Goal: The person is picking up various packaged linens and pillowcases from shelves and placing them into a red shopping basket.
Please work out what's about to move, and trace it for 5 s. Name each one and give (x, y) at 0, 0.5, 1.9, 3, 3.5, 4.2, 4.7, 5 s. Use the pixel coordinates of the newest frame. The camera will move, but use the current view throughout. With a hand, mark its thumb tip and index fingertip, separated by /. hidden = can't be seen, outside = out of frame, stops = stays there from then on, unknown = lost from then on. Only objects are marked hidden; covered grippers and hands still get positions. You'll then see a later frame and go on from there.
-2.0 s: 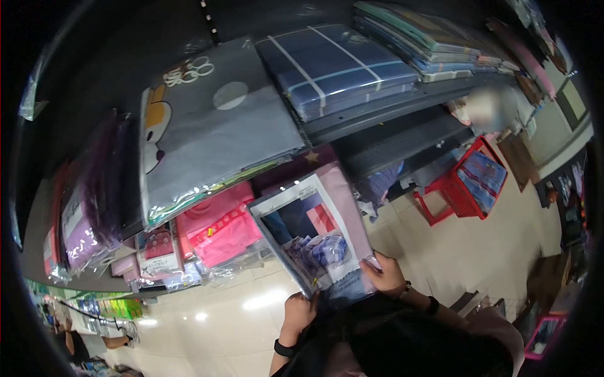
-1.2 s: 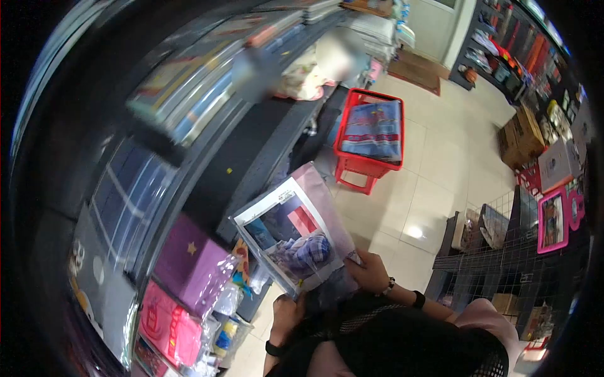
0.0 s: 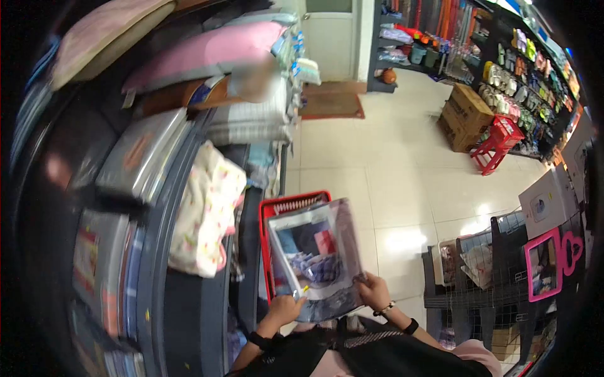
pale pink bedding package with plaid bed photo: (316, 256) (303, 224) (320, 245) stops
left hand: (308, 296)/(295, 303) (293, 245)/(282, 247) (331, 365)/(336, 366) outside outside outside outside outside
right hand: (360, 279)/(359, 278) (330, 246)/(341, 239) (412, 304)/(412, 301) outside (383, 343)/(382, 340) outside outside outside

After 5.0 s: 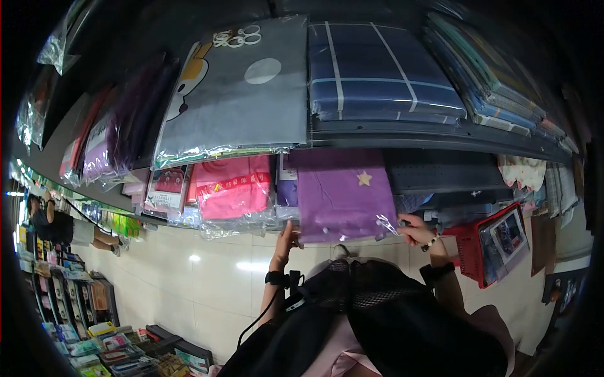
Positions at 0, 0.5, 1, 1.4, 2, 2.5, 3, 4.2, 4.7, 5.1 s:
purple linen package with star print: (343, 190) (345, 192) (340, 202) (338, 212) (390, 245) (466, 259) (487, 276) (514, 222) (510, 221) (509, 219)
left hand: (291, 223)/(303, 230) (323, 223)/(320, 233) (326, 237)/(315, 247) (311, 266)/(293, 272) (348, 279)/(333, 276) (453, 272)/(438, 263) (493, 275)/(483, 267) (518, 210)/(513, 203) (517, 215)/(513, 212) (519, 214)/(515, 213)
right hand: (398, 227)/(395, 213) (391, 212)/(397, 212) (381, 223)/(387, 219) (367, 266)/(374, 257) (399, 305)/(408, 298) (477, 310)/(477, 309) (501, 309)/(499, 310) (524, 243)/(533, 241) (518, 235)/(524, 236) (515, 236)/(520, 237)

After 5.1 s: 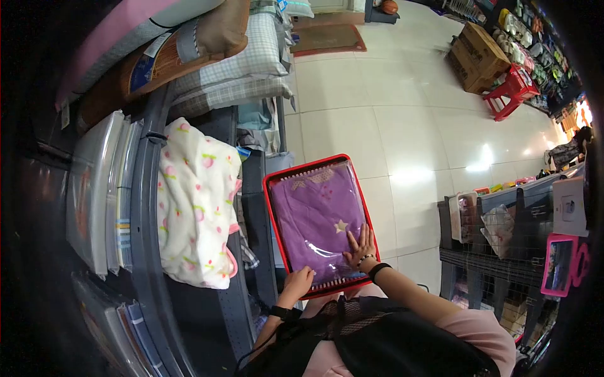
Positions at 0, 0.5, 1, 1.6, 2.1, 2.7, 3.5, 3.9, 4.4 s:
purple linen package with star print: (318, 224) (325, 232) (344, 239) stops
left hand: (313, 273)/(310, 273) (310, 310)/(308, 311) (349, 359)/(348, 359) (399, 371)/(399, 372) outside outside outside outside outside
right hand: (347, 253)/(351, 231) (353, 267)/(357, 244) (433, 302)/(434, 298) (429, 297)/(430, 294) (384, 356)/(382, 353) (390, 374)/(392, 371) outside outside outside

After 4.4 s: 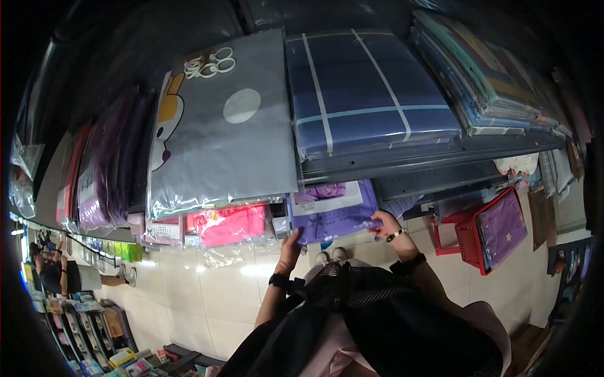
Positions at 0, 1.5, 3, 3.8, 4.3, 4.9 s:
violet bedding package with purple bed photo: (332, 205) (370, 217) (496, 270) (526, 206) (514, 207) (510, 207)
left hand: (295, 230)/(303, 229) (319, 264)/(315, 256) (493, 269)/(489, 263) (526, 197)/(523, 193) (506, 197)/(500, 192) (516, 196)/(512, 195)
right hand: (373, 213)/(371, 216) (377, 281)/(386, 264) (504, 301)/(508, 297) (533, 226)/(532, 228) (523, 233)/(530, 236) (518, 222)/(523, 220)

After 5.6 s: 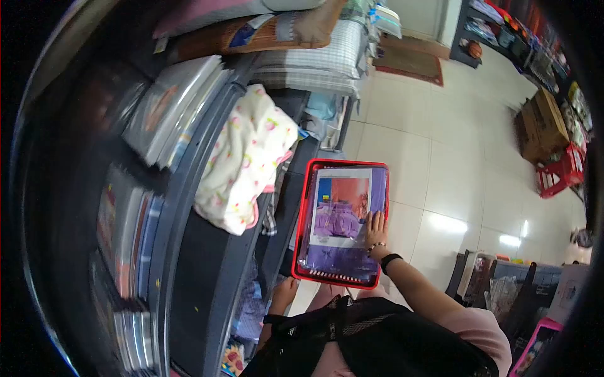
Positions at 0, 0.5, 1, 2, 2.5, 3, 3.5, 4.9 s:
violet bedding package with purple bed photo: (345, 220) (355, 231) stops
left hand: (297, 281)/(295, 282) (335, 363)/(335, 363) outside outside outside outside outside outside
right hand: (370, 231)/(374, 213) (405, 292)/(405, 280) (408, 290)/(408, 288) outside outside outside outside outside

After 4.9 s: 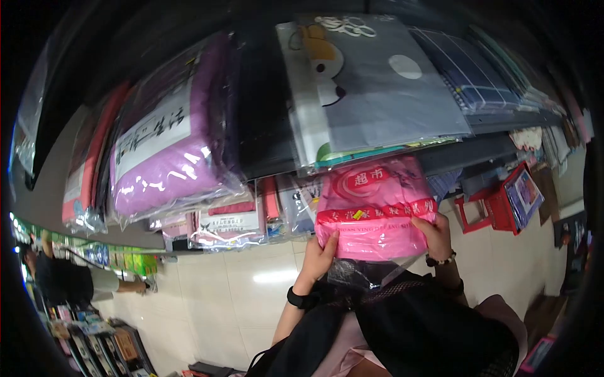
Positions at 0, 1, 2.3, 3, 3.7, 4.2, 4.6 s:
bright pink linen package with red bands: (375, 207) (508, 246) (559, 196) (566, 172) (546, 182) (568, 173) (568, 173)
left hand: (332, 231)/(333, 236) (490, 232)/(485, 234) (547, 183)/(543, 185) (553, 162)/(551, 164) (522, 177)/(517, 179) (514, 176)/(511, 179) (509, 178)/(505, 180)
right hand: (413, 217)/(411, 213) (512, 272)/(511, 271) (558, 216)/(557, 217) (565, 187)/(564, 188) (542, 202)/(541, 208) unknown

